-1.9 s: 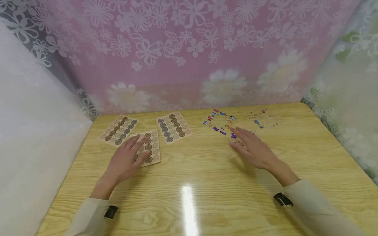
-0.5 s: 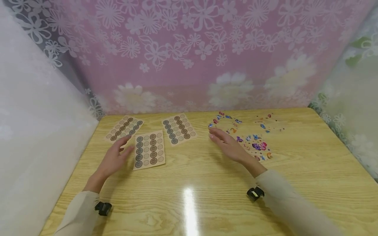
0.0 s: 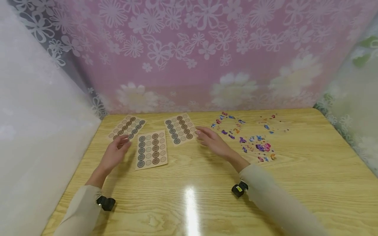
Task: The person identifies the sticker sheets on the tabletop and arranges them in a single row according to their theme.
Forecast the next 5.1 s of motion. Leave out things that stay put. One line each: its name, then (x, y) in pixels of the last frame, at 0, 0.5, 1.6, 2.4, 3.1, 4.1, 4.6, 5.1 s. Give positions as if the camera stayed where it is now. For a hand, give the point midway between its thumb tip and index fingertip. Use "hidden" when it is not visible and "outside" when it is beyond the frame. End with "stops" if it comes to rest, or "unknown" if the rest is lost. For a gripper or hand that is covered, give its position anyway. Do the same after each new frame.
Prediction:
kraft sheet of round stickers: (152, 150) (152, 150) (152, 150) (151, 150) (151, 150) (138, 168) (126, 175) (120, 178)
left hand: (134, 138) (137, 136) (143, 137) (144, 138) (144, 137) (134, 150) (126, 155) (120, 157)
right hand: (201, 130) (185, 126) (169, 129) (167, 131) (166, 132) (157, 149) (148, 156) (143, 158)

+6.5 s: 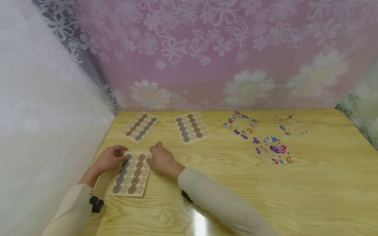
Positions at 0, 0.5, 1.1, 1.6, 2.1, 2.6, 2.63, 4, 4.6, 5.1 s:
kraft sheet of round stickers: (139, 127) (139, 127) (139, 127) (139, 127) (139, 127) (139, 127) (139, 127) (147, 130) stops
left hand: (132, 153) (127, 145) (129, 131) (133, 126) (133, 121) (137, 114) (137, 113) (147, 117) stops
right hand: (154, 155) (156, 147) (163, 136) unknown

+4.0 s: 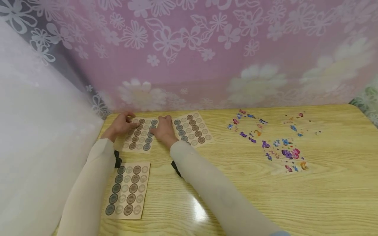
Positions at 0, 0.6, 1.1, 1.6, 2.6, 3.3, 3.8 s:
kraft sheet of round stickers: (141, 135) (141, 135) (141, 135) (140, 136) (149, 137) (158, 159) (165, 178)
left hand: (141, 120) (141, 121) (140, 120) (142, 119) (144, 117) (152, 137) (158, 154)
right hand: (159, 123) (159, 122) (158, 123) (159, 121) (168, 117) (178, 136) (184, 155)

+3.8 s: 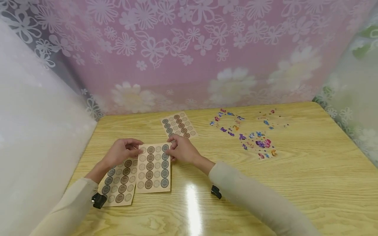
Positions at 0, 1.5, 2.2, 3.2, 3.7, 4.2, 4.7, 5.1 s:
kraft sheet of round stickers: (154, 168) (155, 178) stops
left hand: (147, 148) (151, 157) (152, 156) (163, 133) (166, 128) (167, 122) stops
right hand: (171, 147) (173, 158) (173, 158) (190, 128) (193, 122) (191, 119) (186, 117) (184, 114)

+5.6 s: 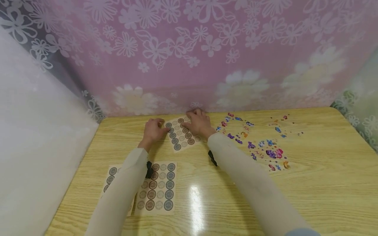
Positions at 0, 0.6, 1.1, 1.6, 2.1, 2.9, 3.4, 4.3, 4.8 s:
kraft sheet of round stickers: (182, 134) (182, 136) (182, 136) (182, 136) (182, 136) (192, 139) (200, 155) (201, 185) (199, 185)
left hand: (171, 124) (171, 124) (172, 124) (172, 124) (172, 124) (179, 122) (188, 135) (191, 161) (190, 162)
right hand: (188, 118) (189, 121) (190, 122) (190, 121) (192, 119) (202, 117) (212, 131) (214, 159) (213, 162)

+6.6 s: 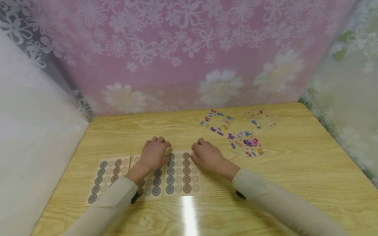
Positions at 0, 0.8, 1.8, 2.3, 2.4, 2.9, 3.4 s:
left hand: (174, 151) (188, 134) (198, 124) (201, 120) (201, 119) (205, 122) (208, 125)
right hand: (196, 152) (213, 134) (232, 120) (234, 115) (232, 114) (221, 114) (215, 113)

